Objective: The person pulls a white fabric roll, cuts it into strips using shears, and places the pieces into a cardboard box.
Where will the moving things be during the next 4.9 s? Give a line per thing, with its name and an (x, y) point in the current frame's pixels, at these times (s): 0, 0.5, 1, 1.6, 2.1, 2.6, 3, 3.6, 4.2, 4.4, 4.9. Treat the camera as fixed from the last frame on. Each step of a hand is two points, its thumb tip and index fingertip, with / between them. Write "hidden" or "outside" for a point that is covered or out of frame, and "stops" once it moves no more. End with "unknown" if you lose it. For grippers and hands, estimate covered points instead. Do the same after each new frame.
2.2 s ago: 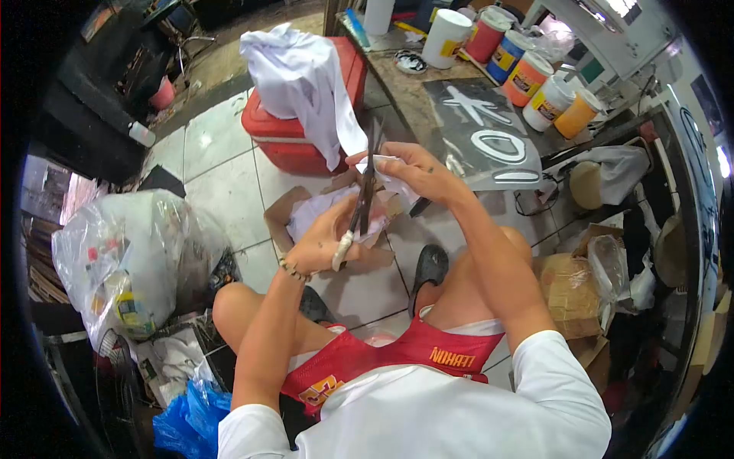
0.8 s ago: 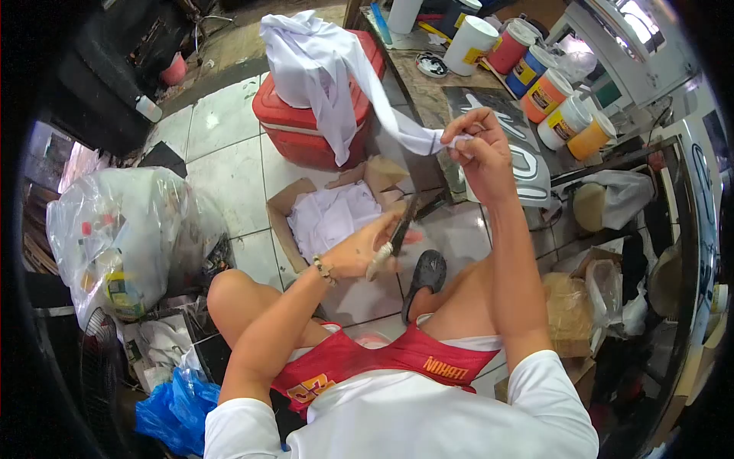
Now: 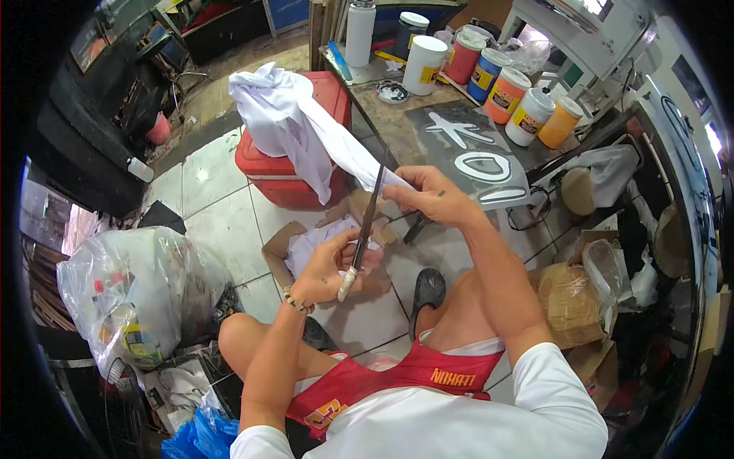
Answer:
large shears with wrapped handle: (368, 224) (367, 228) (362, 228) (360, 220) (260, 191) (302, 193) (343, 205) (350, 209) (365, 218) (365, 221) (360, 221)
long white fabric: (307, 124) (301, 124) (296, 122) (290, 127) (287, 134) (282, 125) (283, 118) (293, 116) stops
left hand: (368, 277)/(371, 233) (370, 295)/(377, 234) (367, 293)/(378, 232) (362, 271)/(363, 228) (295, 234)/(279, 187) (309, 237)/(294, 201) (329, 247)/(327, 213) (362, 260)/(344, 213) (374, 265)/(357, 215) (376, 265)/(357, 215) (377, 274)/(351, 220)
right hand: (387, 190)/(386, 194) (387, 196)/(360, 180) (376, 201)/(351, 189) (374, 201)/(352, 191) (323, 235)/(323, 207) (375, 171)/(387, 149) (393, 162)/(393, 147) (378, 178)/(366, 170) (380, 161)/(369, 167) (379, 159)/(370, 170) (372, 158)/(365, 170)

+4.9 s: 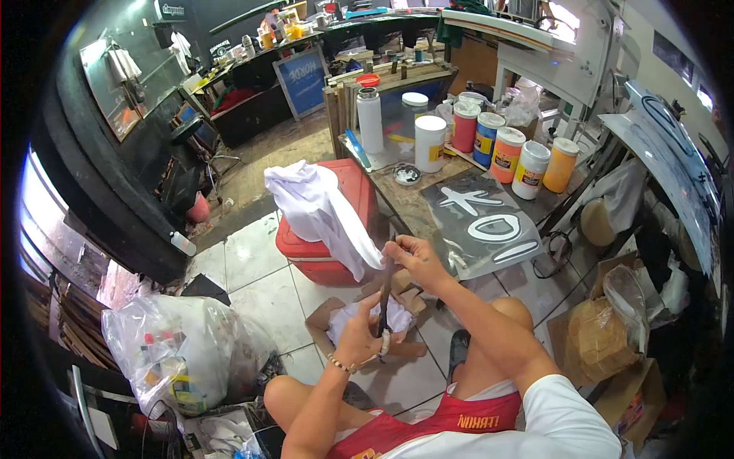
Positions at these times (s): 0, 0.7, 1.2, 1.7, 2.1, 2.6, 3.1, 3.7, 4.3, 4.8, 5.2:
large shears with wrapped handle: (385, 294) (390, 295) (394, 296) (395, 296) (394, 296) (395, 296) (395, 298) (359, 285) (384, 288) (380, 301) (404, 306)
long white fabric: (325, 213) (329, 212) (327, 211) (327, 211) (327, 212) (328, 212) (326, 213) (353, 211) (358, 212) (363, 212) (342, 207)
left hand: (403, 335)/(378, 293) (400, 330)/(381, 291) (403, 333)/(383, 295) (406, 334)/(387, 295) (405, 332)/(386, 295) (399, 332)/(386, 293) (398, 329)/(386, 294) (377, 314)/(362, 286) (393, 320)/(385, 301) (387, 316)/(380, 293) (407, 342)/(406, 303)
right hand: (388, 243)/(384, 252) (394, 242)/(393, 250) (396, 241)/(393, 247) (400, 238)/(395, 246) (399, 238)/(395, 244) (401, 235)/(397, 243) (401, 236)/(399, 246) (405, 237)/(400, 231) (427, 242)/(422, 222) (437, 232)/(432, 216) (435, 226)/(430, 211)

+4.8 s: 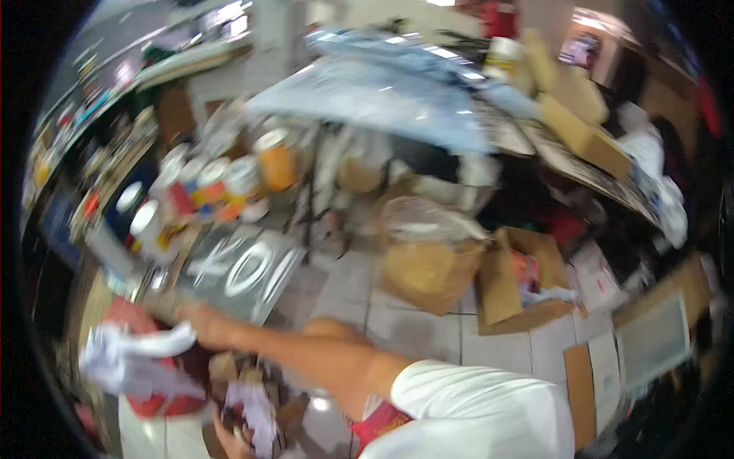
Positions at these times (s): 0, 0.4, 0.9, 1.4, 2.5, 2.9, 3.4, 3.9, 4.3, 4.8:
large shears with wrapped handle: (221, 407) (231, 402) (199, 392) (207, 396) (206, 402) (207, 404) (160, 426) (169, 428) (231, 413) (199, 398)
long white fabric: (135, 361) (122, 370) (122, 382) (121, 382) (115, 385) (118, 386) (129, 390) (124, 388) (119, 382) (118, 383)
left hand: (236, 415)/(216, 399) (258, 429)/(234, 396) (229, 423)/(199, 389) (238, 429)/(212, 402) (241, 435)/(221, 402) (240, 435)/(216, 404) (198, 440)/(169, 417) (208, 448)/(177, 420) (250, 437)/(235, 398) (230, 427)/(206, 397)
right hand: (194, 327)/(181, 317) (181, 331)/(171, 319) (197, 358)/(179, 342) (184, 369)/(188, 369) (180, 380)/(173, 383) (185, 384)/(176, 388) (200, 412)/(194, 404) (175, 391)/(173, 373) (181, 348)/(172, 330) (195, 362)/(176, 349)

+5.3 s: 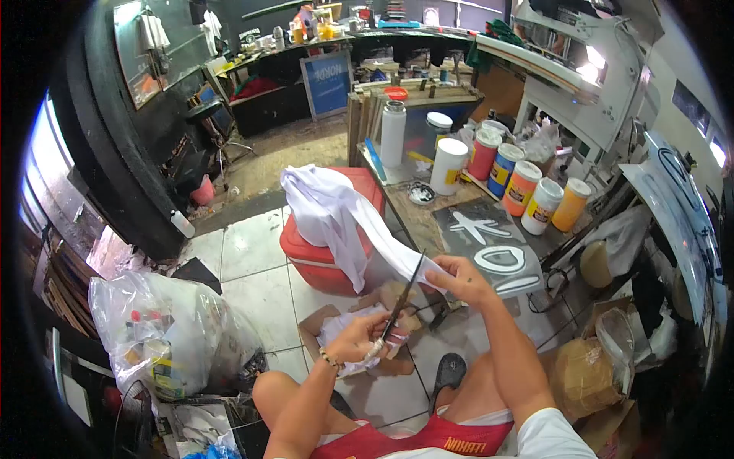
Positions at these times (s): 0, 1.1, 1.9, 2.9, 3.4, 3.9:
large shears with wrapped handle: (399, 305) (393, 307) (384, 309) (320, 274) (399, 331) (388, 304)
long white fabric: (342, 213) (377, 223) (357, 224) (341, 234) (349, 225) (355, 235)
left hand: (392, 348)/(400, 313) (396, 334)/(398, 316) (389, 349)/(391, 308) (338, 312)/(326, 283) (400, 357)/(406, 328) (388, 339)/(392, 305)
right hand: (426, 275)/(420, 271) (420, 281)/(405, 275) (401, 292)/(388, 287) (357, 304)/(364, 291) (439, 252)/(452, 230) (435, 284)/(437, 248)

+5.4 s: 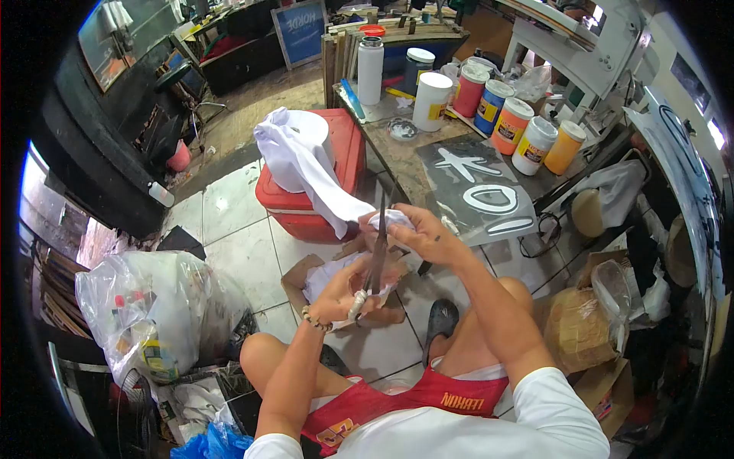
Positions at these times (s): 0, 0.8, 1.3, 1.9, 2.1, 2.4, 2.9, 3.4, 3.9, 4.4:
large shears with wrapped handle: (377, 255) (369, 249) (299, 221) (327, 236) (357, 266) (376, 260) (369, 251) (379, 256) stops
long white fabric: (315, 174) (330, 173) (319, 181) (311, 179) (312, 172) (310, 175) (310, 181) (319, 179) (317, 198) (348, 253)
left hand: (380, 298)/(388, 261) (379, 296)/(376, 255) (327, 260)/(315, 228) (344, 280)/(338, 240) (358, 303)/(364, 264) (378, 300)/(381, 261) (374, 294)/(377, 253) (381, 302)/(385, 262) (383, 310)/(389, 256) (384, 299)/(387, 258)
right hand: (389, 227)/(372, 221) (382, 235)/(370, 229) (345, 265)/(343, 246) (389, 201)/(396, 181) (416, 186)/(421, 168) (422, 202)/(422, 184) (423, 218)/(415, 192) (406, 220)/(403, 221) (392, 225)/(378, 216) (389, 229)/(372, 221)

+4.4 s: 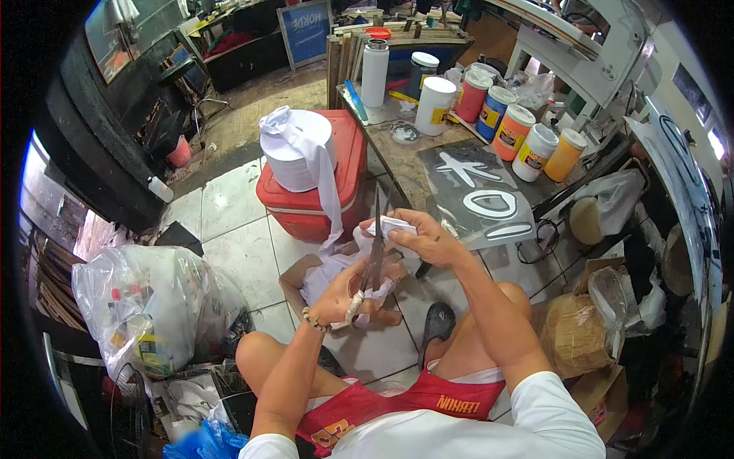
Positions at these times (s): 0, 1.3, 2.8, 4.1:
large shears with wrapped handle: (375, 257) (266, 223) (370, 260) (376, 254)
long white fabric: (350, 252) (333, 268) (369, 234) (358, 236)
left hand: (384, 300)/(388, 259) (297, 251)/(282, 217) (381, 301)/(384, 263) (382, 305)/(391, 266)
right hand: (391, 230)/(375, 222) (320, 266)/(324, 246) (416, 237)/(402, 210) (384, 221)/(368, 221)

